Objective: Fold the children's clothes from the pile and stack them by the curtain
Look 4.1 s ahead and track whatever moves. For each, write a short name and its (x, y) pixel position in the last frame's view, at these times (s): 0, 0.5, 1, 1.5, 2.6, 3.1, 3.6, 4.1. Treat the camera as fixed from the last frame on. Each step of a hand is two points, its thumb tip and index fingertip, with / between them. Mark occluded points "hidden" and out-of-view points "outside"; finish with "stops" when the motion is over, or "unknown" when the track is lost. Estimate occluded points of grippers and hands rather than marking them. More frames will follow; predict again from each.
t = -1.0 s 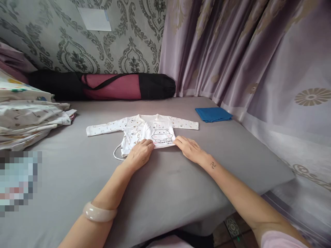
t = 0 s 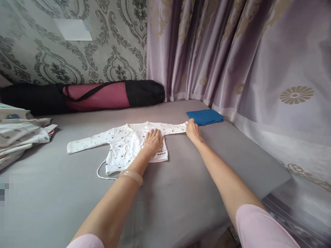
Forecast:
left hand: (162, 136)/(160, 130) (159, 137)/(156, 131) (134, 156)/(132, 147) (106, 158)/(104, 160) (94, 178)/(97, 177) (82, 164)/(84, 163) (72, 172)/(74, 165) (80, 150)/(85, 145)
right hand: (188, 124)/(188, 122) (184, 124)/(183, 122) (141, 128)/(147, 122) (121, 132)/(126, 124) (101, 149)/(103, 139) (97, 141)/(100, 133) (103, 134)/(108, 129) (151, 126)/(151, 125)

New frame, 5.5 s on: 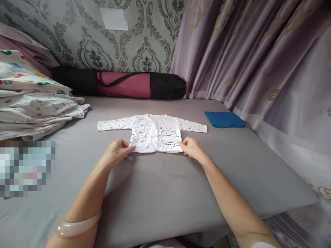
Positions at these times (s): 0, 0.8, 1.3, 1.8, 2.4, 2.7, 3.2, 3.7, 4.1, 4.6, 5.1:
left hand: (137, 146)/(129, 149) (133, 152)/(131, 153) (152, 146)/(152, 145) (156, 148)/(156, 151) (172, 128)/(175, 125) (176, 122)/(177, 117) (181, 127)/(178, 120) (178, 125)/(178, 120) (182, 125)/(178, 119) (184, 128)/(179, 119) (176, 123)/(175, 116)
right hand: (179, 143)/(183, 147) (179, 150)/(178, 152) (173, 139)/(171, 132) (166, 147)/(162, 139) (179, 123)/(180, 119) (178, 124)/(177, 120) (199, 129)/(201, 124) (203, 127)/(204, 126) (209, 118)/(212, 117) (206, 111)/(207, 109) (187, 106)/(187, 104)

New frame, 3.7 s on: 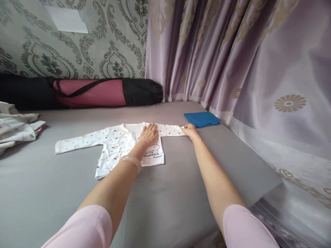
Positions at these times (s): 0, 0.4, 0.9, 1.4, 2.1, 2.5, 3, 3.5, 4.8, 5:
left hand: (157, 131)/(157, 125) (161, 131)/(156, 125) (163, 133)/(158, 124) (154, 129)/(153, 122) (129, 129)/(130, 125) (134, 135)/(138, 132) (133, 134)/(131, 132) (132, 133)/(137, 129) (130, 134)/(131, 133) (130, 133)/(131, 133)
right hand: (183, 129)/(183, 128) (186, 120)/(189, 118) (182, 114)/(183, 111) (162, 111)/(163, 109) (150, 116)/(146, 116) (150, 126)/(145, 123) (144, 129)/(139, 126) (140, 132)/(136, 133) (152, 129)/(156, 124) (153, 127)/(159, 123)

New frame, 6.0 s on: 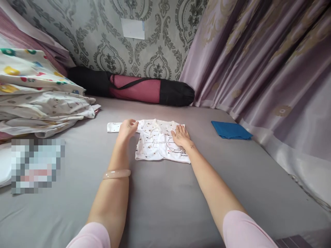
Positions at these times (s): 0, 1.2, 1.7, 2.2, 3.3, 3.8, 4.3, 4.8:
left hand: (138, 122)/(137, 122) (114, 121)/(115, 124) (109, 116)/(110, 119) (120, 113)/(118, 115) (160, 116)/(161, 115) (145, 126)/(149, 116) (148, 130)/(150, 121) (148, 126)/(150, 122)
right hand: (173, 131)/(178, 126) (139, 125)/(141, 120) (134, 127)/(136, 120) (135, 122)/(139, 118) (173, 122)/(167, 122) (172, 128)/(168, 122) (174, 131)/(173, 127) (174, 130)/(174, 126)

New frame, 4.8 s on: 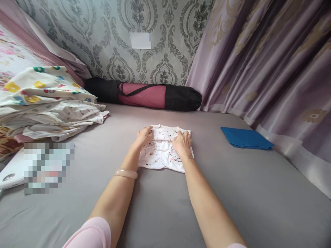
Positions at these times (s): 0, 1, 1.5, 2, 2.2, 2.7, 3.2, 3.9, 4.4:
left hand: (152, 132)/(154, 127) (161, 135)/(158, 129) (160, 134)/(158, 129) unknown
right hand: (178, 136)/(178, 132) (167, 136)/(170, 131) (175, 136)/(179, 131) (192, 136)/(188, 134) (190, 147)/(187, 146) (185, 165)/(184, 152) (191, 173)/(186, 171) (192, 167)/(184, 165) (200, 175)/(194, 179)

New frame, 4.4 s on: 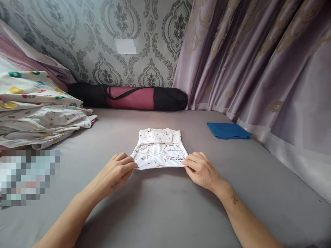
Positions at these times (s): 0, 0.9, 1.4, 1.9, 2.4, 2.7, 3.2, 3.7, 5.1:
white patterned baby shirt: (160, 149) (159, 160) (161, 152) stops
left hand: (132, 169)/(138, 171) (136, 154)/(137, 153) (141, 141)/(140, 144) (141, 142)/(139, 146) (137, 147)/(136, 144) (144, 147)/(146, 147) (151, 155)/(154, 146) (156, 155)/(153, 146) (122, 135)/(131, 137)
right hand: (188, 165)/(184, 170) (184, 155)/(182, 155) (182, 144)/(182, 144) (184, 145)/(184, 145) (186, 147)/(186, 148) (176, 148)/(171, 143) (154, 156)/(153, 146) (159, 156)/(156, 147) (145, 152)/(144, 146)

